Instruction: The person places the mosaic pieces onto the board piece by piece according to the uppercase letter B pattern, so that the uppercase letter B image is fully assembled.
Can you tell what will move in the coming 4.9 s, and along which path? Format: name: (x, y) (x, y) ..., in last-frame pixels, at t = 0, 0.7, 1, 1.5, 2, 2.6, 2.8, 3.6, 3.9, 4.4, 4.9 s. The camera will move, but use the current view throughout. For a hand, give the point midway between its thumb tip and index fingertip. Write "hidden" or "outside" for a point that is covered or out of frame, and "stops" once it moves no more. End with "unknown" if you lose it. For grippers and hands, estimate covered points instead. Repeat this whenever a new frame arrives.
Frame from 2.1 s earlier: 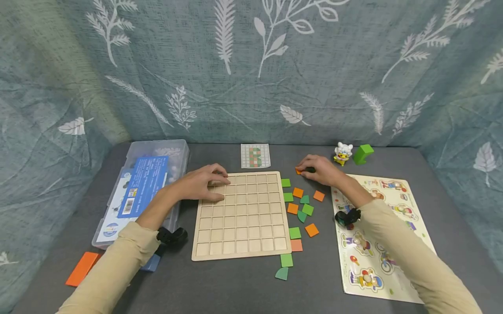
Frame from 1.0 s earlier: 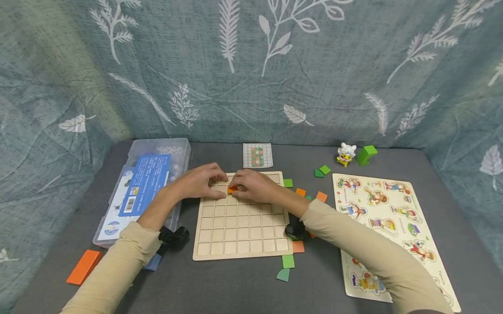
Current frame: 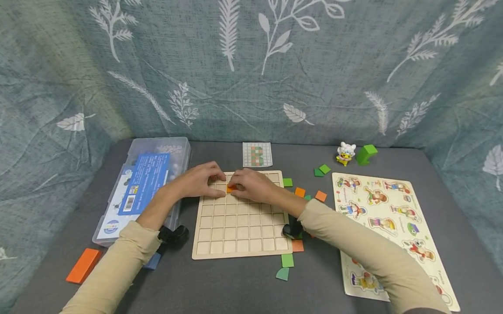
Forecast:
light green square tile: (325, 168) (325, 168) (325, 170) (324, 169) (324, 169) (325, 170) (323, 167) (242, 187) stops
right hand: (221, 190) (270, 176) (311, 171) (311, 168) (310, 169) (310, 170) (308, 168) (230, 188) (230, 189) (231, 189) (273, 176)

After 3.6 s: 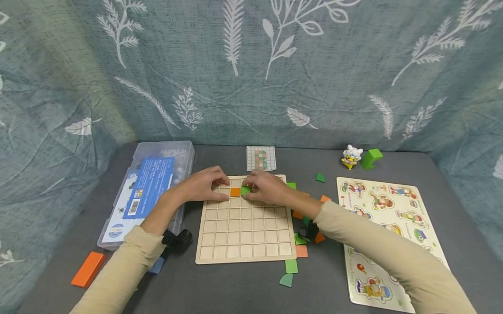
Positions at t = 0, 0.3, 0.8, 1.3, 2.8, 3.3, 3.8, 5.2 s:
dark green quarter-circle tile: (320, 177) (320, 177) (320, 177) hidden (320, 178) (319, 177) (292, 176) (256, 191)
right hand: (233, 192) (234, 193) (234, 192) (277, 179) (307, 178) (306, 178) (277, 176) (243, 191)

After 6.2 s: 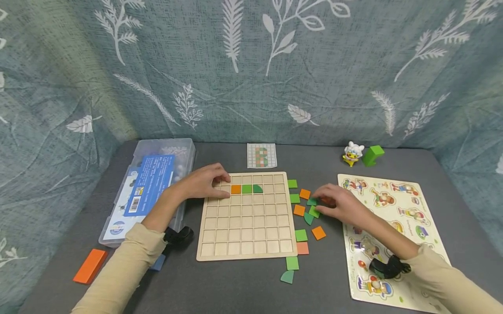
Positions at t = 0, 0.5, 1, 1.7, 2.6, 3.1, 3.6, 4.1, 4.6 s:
salmon square tile: (326, 198) (326, 197) (325, 199) (289, 188) (258, 198) stops
right hand: (302, 202) (309, 198) (311, 198) (277, 190) (246, 201) (252, 197) (282, 180) (287, 183) (282, 184)

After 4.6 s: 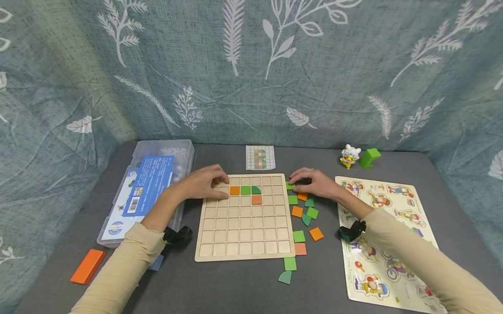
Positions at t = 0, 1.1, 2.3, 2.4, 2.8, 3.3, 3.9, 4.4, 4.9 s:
light green square tile: (290, 186) (294, 182) (235, 201) stops
right hand: (280, 186) (282, 183) (225, 203) (225, 203) (224, 203) (228, 204) (294, 201) (293, 198) (288, 196)

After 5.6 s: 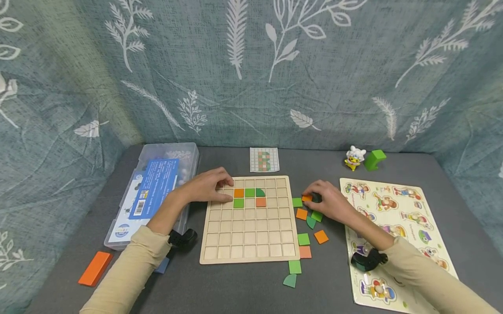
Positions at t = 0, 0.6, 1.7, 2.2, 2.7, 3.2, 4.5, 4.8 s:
orange square tile: (307, 198) (306, 194) (237, 214) stops
right hand: (292, 198) (290, 195) (227, 215) (227, 216) (232, 213) (285, 218) (296, 240) (294, 234)

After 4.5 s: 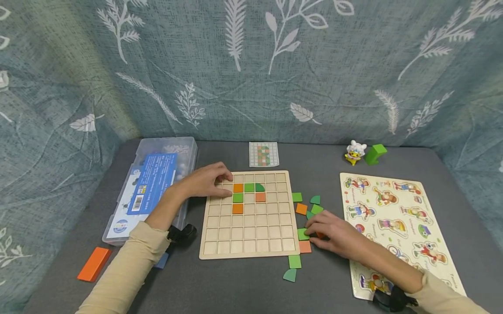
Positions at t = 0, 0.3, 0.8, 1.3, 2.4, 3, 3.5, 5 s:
light green square tile: (303, 234) (302, 231) (281, 213) (249, 209) stops
dark green quarter-circle tile: (290, 275) (290, 275) (290, 275) (290, 275) (290, 275) (290, 275) (290, 275) (280, 208)
right hand: (296, 235) (294, 230) (272, 213) (243, 208) (300, 212) (302, 227) (277, 268) (268, 208)

